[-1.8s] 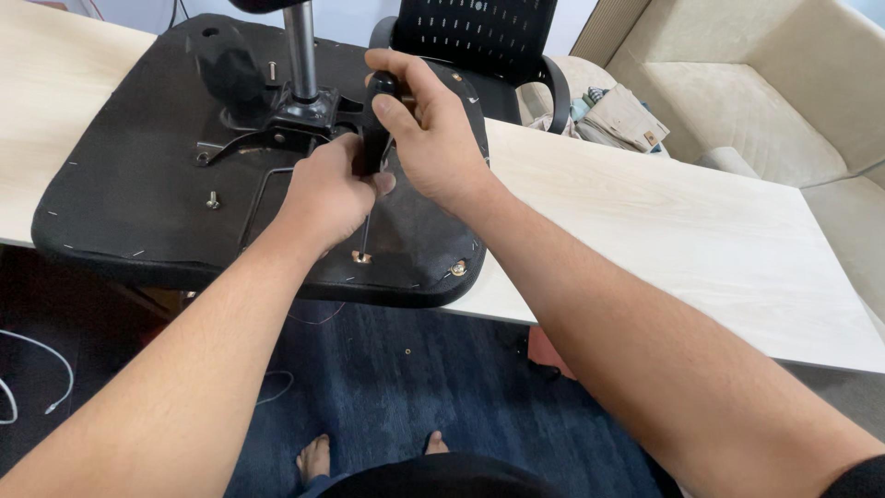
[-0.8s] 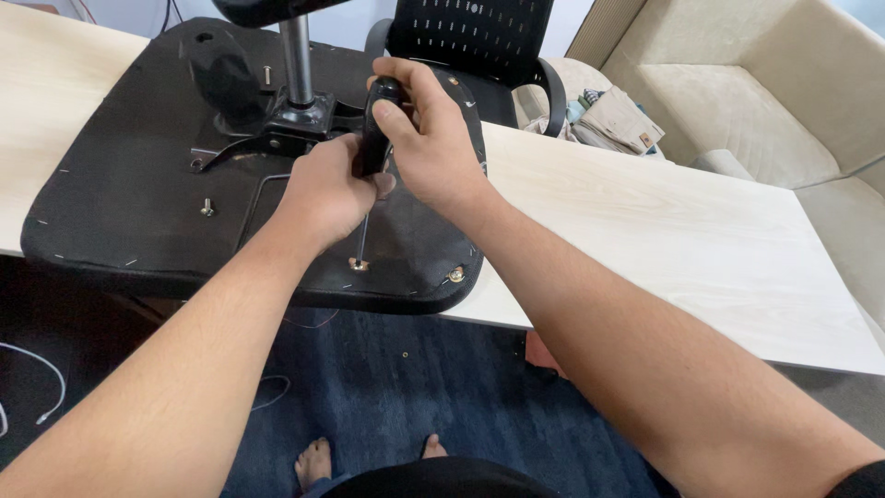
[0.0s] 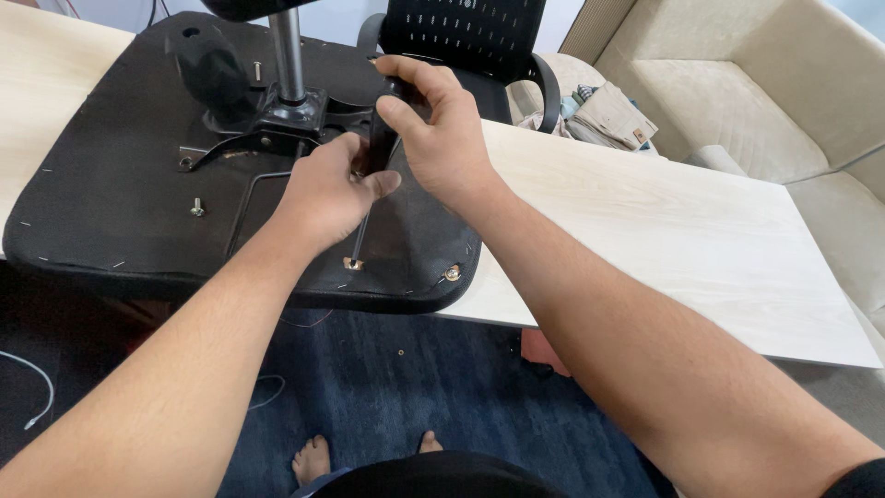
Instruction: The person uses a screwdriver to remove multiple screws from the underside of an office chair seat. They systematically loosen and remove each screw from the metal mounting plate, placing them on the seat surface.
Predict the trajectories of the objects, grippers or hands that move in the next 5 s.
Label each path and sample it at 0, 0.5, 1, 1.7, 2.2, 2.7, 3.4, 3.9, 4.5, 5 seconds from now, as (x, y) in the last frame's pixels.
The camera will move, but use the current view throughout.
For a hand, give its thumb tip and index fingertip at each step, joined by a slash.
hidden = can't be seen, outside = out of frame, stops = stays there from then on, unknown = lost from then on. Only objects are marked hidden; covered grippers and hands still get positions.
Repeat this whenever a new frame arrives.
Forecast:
black-handled screwdriver: (376, 155) (374, 161) (371, 159) (367, 165) (381, 170) (386, 170) (379, 169) (378, 167) (365, 164) (375, 168)
left hand: (396, 183)/(371, 173) (396, 191)/(371, 174) (399, 202)/(367, 173) (402, 200)/(389, 187) (389, 197)/(396, 190) (396, 207)/(386, 183) (395, 204)/(392, 186) (390, 194)/(390, 180) (389, 202)/(393, 186) (386, 196)/(391, 187)
right hand: (382, 105)/(379, 64) (373, 112)/(374, 69) (371, 110)/(368, 67) (375, 112)/(360, 67) (394, 115)/(385, 73) (404, 112)/(399, 75) (403, 112)/(393, 73) (396, 105)/(382, 69) (381, 96)/(366, 70) (390, 95)/(380, 70)

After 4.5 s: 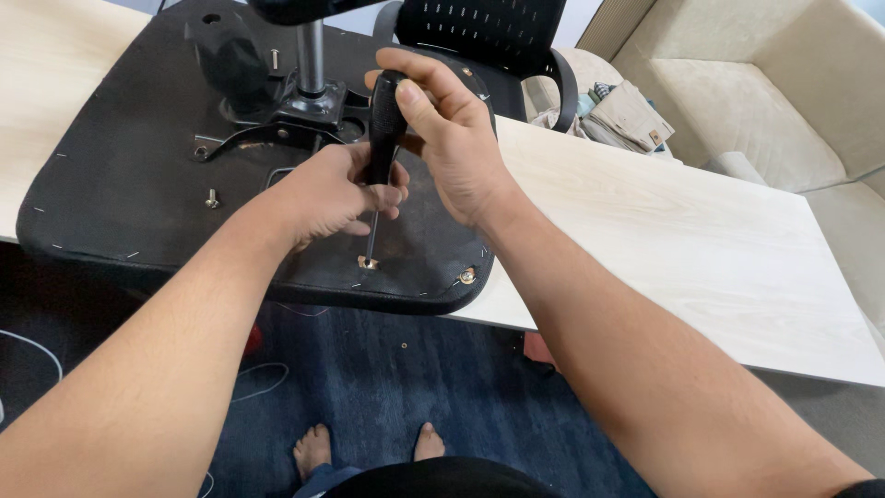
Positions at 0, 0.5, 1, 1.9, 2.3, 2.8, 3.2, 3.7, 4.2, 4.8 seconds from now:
black-handled screwdriver: (380, 160) (389, 164) (386, 164) (406, 175) (407, 210) (397, 215) (386, 215) (385, 212) (372, 194) (378, 190)
left hand: (403, 200)/(406, 184) (400, 194)/(404, 184) (405, 204)/(400, 183) (382, 270)/(372, 259) (380, 276)/(365, 259) (367, 270)/(369, 250) (360, 268)/(374, 250) (364, 266)/(374, 250) stops
right hand: (401, 91)/(385, 62) (410, 90)/(399, 63) (410, 102)/(402, 65) (419, 111)/(405, 95) (407, 172)/(435, 162) (401, 200)/(413, 158) (393, 197)/(406, 164) (381, 188)/(397, 160) (354, 212)/(351, 183) (369, 159)/(361, 121)

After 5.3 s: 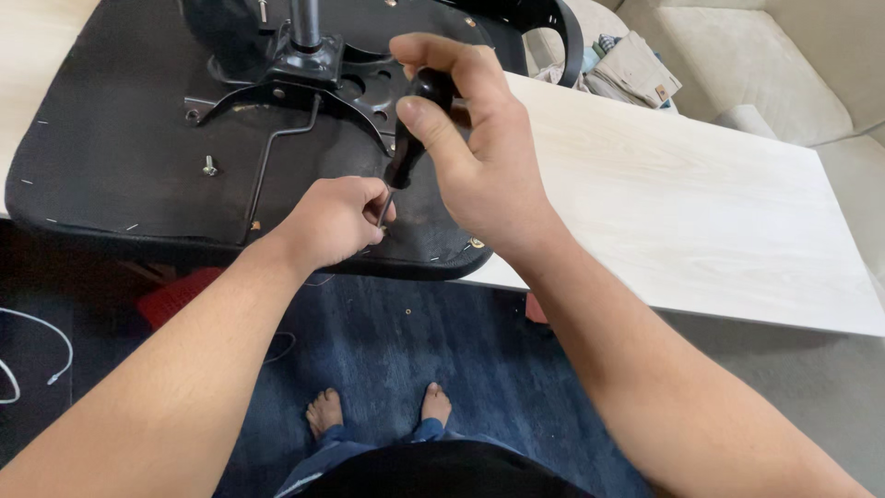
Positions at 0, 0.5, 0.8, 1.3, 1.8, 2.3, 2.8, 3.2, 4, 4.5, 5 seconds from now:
black-handled screwdriver: (404, 158) (403, 159) (399, 153) (395, 146) (391, 150) (384, 153) (388, 146) (388, 142) (393, 141) (387, 130) (391, 127)
left hand: (377, 237)/(384, 223) (380, 235)/(386, 220) (377, 233)/(384, 220) (378, 231)/(383, 221) (380, 231)/(380, 218) (387, 234)/(381, 216) (389, 241)/(380, 220) (390, 239)/(378, 219) (390, 239)/(378, 221) (389, 241)/(379, 222) (428, 148)/(420, 131)
right hand: (402, 109)/(401, 59) (414, 90)/(409, 59) (405, 82)/(405, 58) (407, 64)/(400, 50) (402, 65)/(402, 83) (402, 87)/(397, 106) (403, 70)/(399, 68) (414, 72)/(405, 52) (420, 64)/(398, 32) (407, 48)/(396, 13) (398, 44)/(391, 6)

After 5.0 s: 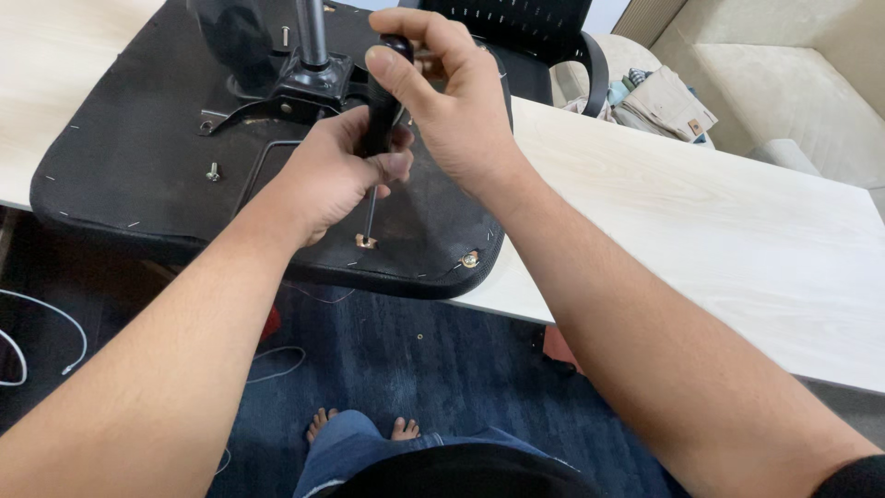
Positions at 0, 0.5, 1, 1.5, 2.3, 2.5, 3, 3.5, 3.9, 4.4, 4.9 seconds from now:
left hand: (415, 159)/(410, 144) (409, 157)/(387, 141) (398, 171)/(385, 145) (392, 162)/(381, 140) (400, 161)/(381, 143) (395, 146)/(394, 137) (392, 143)/(380, 135) (390, 131)/(384, 132) (399, 153)/(359, 122) (395, 155)/(369, 127) (399, 164)/(374, 125)
right hand: (380, 61)/(377, 27) (385, 57)/(386, 24) (364, 58)/(356, 18) (369, 50)/(355, 17) (362, 50)/(344, 21) (377, 49)/(351, 22) (371, 42)/(353, 15) (360, 45)/(340, 22) (340, 52)/(331, 24) (348, 51)/(335, 26) (362, 51)/(341, 30)

